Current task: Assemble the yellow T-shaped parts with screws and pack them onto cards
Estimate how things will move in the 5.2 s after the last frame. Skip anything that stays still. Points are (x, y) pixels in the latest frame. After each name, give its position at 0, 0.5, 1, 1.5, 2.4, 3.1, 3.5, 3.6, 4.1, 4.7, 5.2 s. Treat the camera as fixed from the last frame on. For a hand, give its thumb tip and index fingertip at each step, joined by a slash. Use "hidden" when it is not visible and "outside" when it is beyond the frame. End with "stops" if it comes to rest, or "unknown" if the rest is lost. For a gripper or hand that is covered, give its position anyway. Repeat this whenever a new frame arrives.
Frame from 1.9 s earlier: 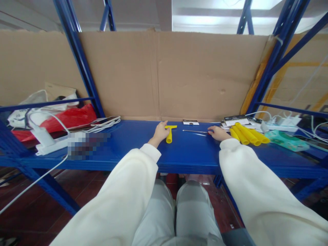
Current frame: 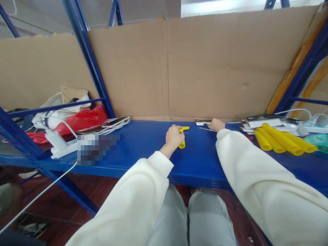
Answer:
yellow T-shaped plastic handle: (182, 137) (181, 136) (181, 136) (177, 131) (177, 126) (194, 132) (198, 135) (198, 136) (198, 137) (201, 137) (202, 137)
black and white packaging card: (204, 123) (207, 114) (208, 110) (198, 116) (189, 125) (191, 123) (191, 122) (191, 123) (190, 123) (191, 124) (192, 125)
left hand: (179, 132)/(182, 128) (177, 131)/(179, 128) (184, 134)/(182, 132) (180, 126)/(180, 126) (178, 123)/(178, 122) (182, 121)/(181, 123) (183, 122)/(186, 124) (183, 122)/(186, 124) (179, 118)/(183, 122) (186, 126)/(184, 125) (186, 126)/(185, 126)
right hand: (206, 124)/(211, 122) (211, 114)/(215, 111) (209, 117)/(213, 116) (204, 122)/(207, 120) (196, 127)/(199, 128) (198, 125)/(201, 125) (198, 124)/(201, 125) (198, 125)/(201, 125) (197, 125)/(202, 125) (199, 127)/(199, 124) (196, 129)/(198, 122)

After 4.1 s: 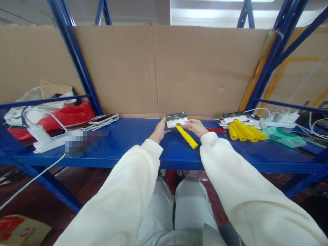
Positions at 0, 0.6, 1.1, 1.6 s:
left hand: (166, 115)/(170, 119) (172, 123)/(171, 122) (172, 123)/(171, 123) (171, 125)/(170, 122)

